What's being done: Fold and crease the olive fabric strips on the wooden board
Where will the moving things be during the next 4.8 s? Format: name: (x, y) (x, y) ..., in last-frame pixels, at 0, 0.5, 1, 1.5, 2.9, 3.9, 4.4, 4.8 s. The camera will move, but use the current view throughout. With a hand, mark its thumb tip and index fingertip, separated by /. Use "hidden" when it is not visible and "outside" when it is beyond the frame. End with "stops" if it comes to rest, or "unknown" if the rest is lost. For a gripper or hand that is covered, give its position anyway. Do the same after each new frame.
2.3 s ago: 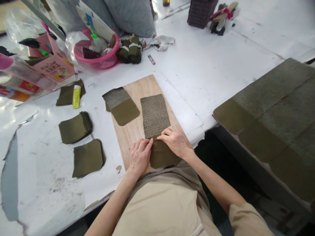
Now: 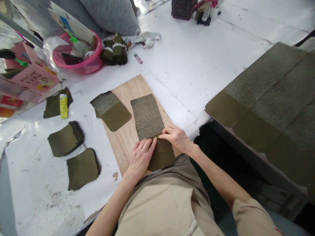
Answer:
olive fabric piece with rounded corners: (160, 154) (161, 153) (162, 153) (162, 154) (156, 156) (154, 160) (155, 155) (153, 156)
left hand: (150, 150)/(156, 139) (151, 148)/(158, 138) (152, 147)/(160, 137) (153, 147)/(161, 136) (135, 154)/(137, 151) (144, 150)/(145, 146) (142, 151)/(141, 152) (140, 154)/(139, 150)
right hand: (163, 137)/(159, 138) (165, 136)/(162, 137) (166, 136)/(163, 137) (167, 136)/(164, 136) (166, 137)/(162, 136) (156, 147)/(157, 147) (158, 141)/(161, 139) (157, 141)/(159, 140)

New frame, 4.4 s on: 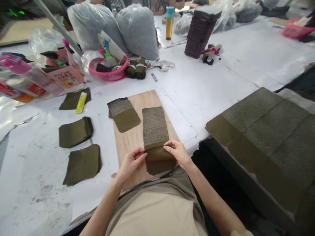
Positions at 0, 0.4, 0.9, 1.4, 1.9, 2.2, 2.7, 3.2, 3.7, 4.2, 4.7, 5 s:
olive fabric piece with rounded corners: (160, 158) (159, 159) (149, 159) (88, 160) (87, 161) (84, 157) (86, 160) (81, 162) (89, 162) (83, 163) stops
olive fabric piece with rounded corners: hidden hidden (156, 158) (156, 158) (156, 158) (156, 158) (156, 158) (156, 158) (156, 158) (156, 158) (156, 169) (156, 171)
left hand: (147, 154)/(146, 156) (145, 156)/(144, 153) (137, 150)/(140, 150) (67, 164)/(69, 163) (62, 162)/(66, 161) (58, 163)/(62, 161) (60, 162)/(66, 161) (58, 164)/(60, 162) (71, 162)/(69, 161) (116, 154)/(118, 151) (147, 164)/(149, 160) (147, 164)/(148, 163)
right hand: (163, 147)/(165, 146) (163, 147)/(163, 146) (164, 145)/(163, 144) (160, 150)/(161, 146) (160, 149)/(160, 147) (160, 149)/(160, 147) (160, 149)/(160, 147) (161, 148)/(159, 148) (161, 147)/(159, 149) (157, 147)/(155, 146) (157, 156)/(156, 153) (156, 155)/(156, 153)

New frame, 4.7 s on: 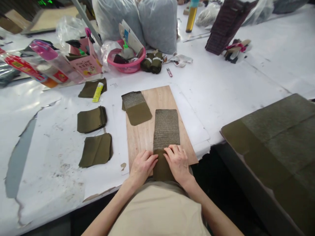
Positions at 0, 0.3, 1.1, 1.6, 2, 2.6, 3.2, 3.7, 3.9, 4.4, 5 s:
left hand: (155, 159)/(157, 156) (155, 160)/(157, 159) (158, 152)/(161, 148) (159, 152)/(155, 152) (159, 152)/(156, 152) (156, 151)/(155, 150) (154, 151)/(156, 151) (152, 154)/(157, 151) (152, 154)/(157, 151) (152, 154)/(157, 151) (148, 156)/(154, 151)
right hand: (166, 153)/(165, 150) (164, 152)/(165, 150) (165, 154)/(163, 155) (175, 152)/(176, 151) (163, 152)/(164, 149) (164, 151)/(163, 150) (165, 151)/(161, 150) stops

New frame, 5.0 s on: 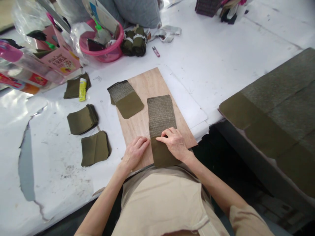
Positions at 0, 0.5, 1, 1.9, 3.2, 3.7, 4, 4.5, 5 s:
left hand: (146, 146)/(151, 141) (152, 145)/(156, 138) (153, 145)/(157, 138) (154, 147)/(160, 138) (158, 148)/(165, 137) (159, 146)/(168, 136) (161, 145)/(170, 136) (161, 144)/(171, 136) (162, 145)/(172, 136)
right hand: (161, 140)/(158, 140) (162, 138)/(159, 138) (170, 132)/(168, 129) (167, 138)/(163, 137) (174, 136)/(171, 136) (176, 135)/(172, 135) (177, 135)/(173, 135) stops

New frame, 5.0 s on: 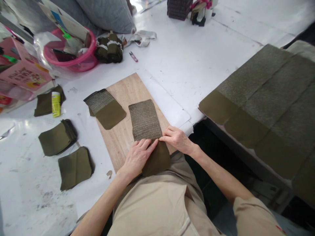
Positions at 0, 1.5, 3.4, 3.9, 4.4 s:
left hand: (148, 152)/(157, 141) (151, 149)/(159, 140) (136, 155)/(137, 152) stops

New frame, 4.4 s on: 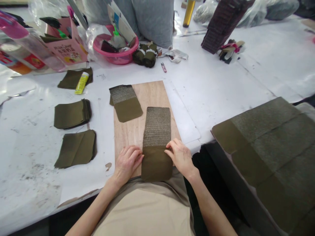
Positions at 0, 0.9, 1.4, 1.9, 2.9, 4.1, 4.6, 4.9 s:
olive fabric piece with rounded corners: (157, 164) (158, 167) (109, 149) (81, 145) (77, 148) stops
left hand: (141, 155)/(141, 154) (161, 155)/(159, 154) (94, 145)/(101, 143) (63, 147)/(62, 142) (149, 150)/(150, 145) (150, 149)/(147, 150) (149, 149)/(147, 149) (145, 147)/(147, 147)

